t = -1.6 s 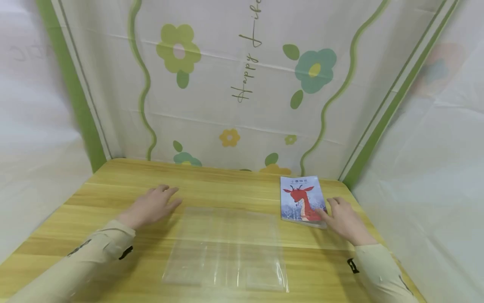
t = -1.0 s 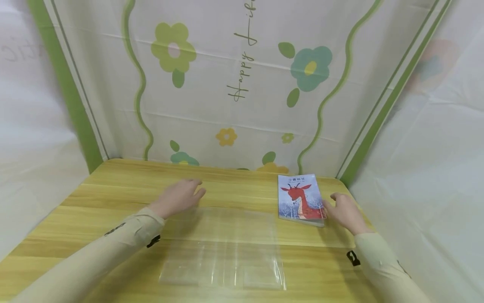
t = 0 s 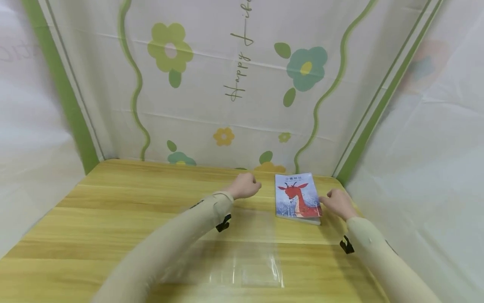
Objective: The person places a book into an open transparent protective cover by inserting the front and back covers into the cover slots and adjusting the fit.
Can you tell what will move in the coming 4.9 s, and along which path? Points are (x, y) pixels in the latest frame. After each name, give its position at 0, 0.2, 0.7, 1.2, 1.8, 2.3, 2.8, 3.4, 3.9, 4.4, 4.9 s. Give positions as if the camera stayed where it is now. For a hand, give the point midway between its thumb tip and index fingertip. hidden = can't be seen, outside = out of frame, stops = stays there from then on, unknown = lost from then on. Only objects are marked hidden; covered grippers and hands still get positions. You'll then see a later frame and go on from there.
left hand: (256, 189) (263, 188) (275, 189) (276, 192) (277, 191) (280, 195) (286, 197) (285, 196) stops
right hand: (326, 200) (326, 201) (320, 203) (316, 205) (319, 206) (321, 205) (321, 206) (317, 206) (316, 205) (319, 202) (319, 199)

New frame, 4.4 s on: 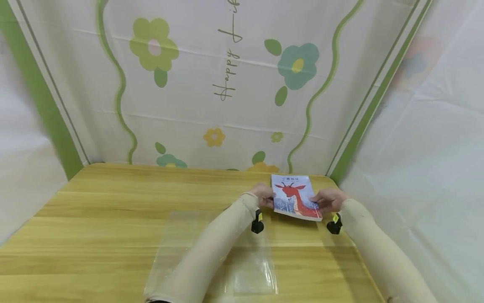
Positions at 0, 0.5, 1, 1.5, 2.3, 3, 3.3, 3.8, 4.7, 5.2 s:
book with red deer illustration: (295, 197) (295, 196) (293, 196) (286, 196) (270, 204) (251, 228) (244, 241) (244, 248) (242, 251) (242, 252)
left hand: (276, 197) (276, 197) (273, 197) (265, 198) (248, 209) (224, 236) (218, 252) (218, 260) (216, 263) (215, 264)
right hand: (313, 203) (313, 200) (311, 200) (304, 199) (289, 207) (270, 230) (267, 243) (266, 249) (264, 254) (263, 254)

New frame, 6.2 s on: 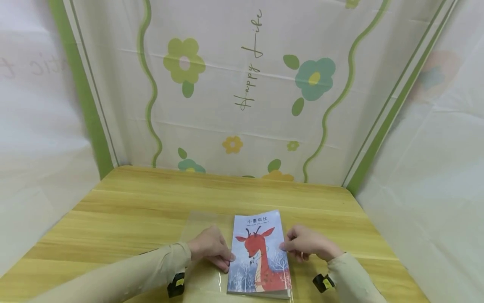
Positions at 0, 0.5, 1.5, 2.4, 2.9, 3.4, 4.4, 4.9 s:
transparent plastic book cover: (225, 256) (225, 256) (225, 256) (225, 256) (225, 256) (225, 256) (217, 253) (213, 253)
left hand: (232, 264) (232, 265) (231, 264) (231, 263) (230, 265) (226, 254) (208, 241) (206, 244)
right hand: (285, 254) (278, 245) (271, 240) (262, 236) (259, 233) (252, 232) (243, 228) (237, 229)

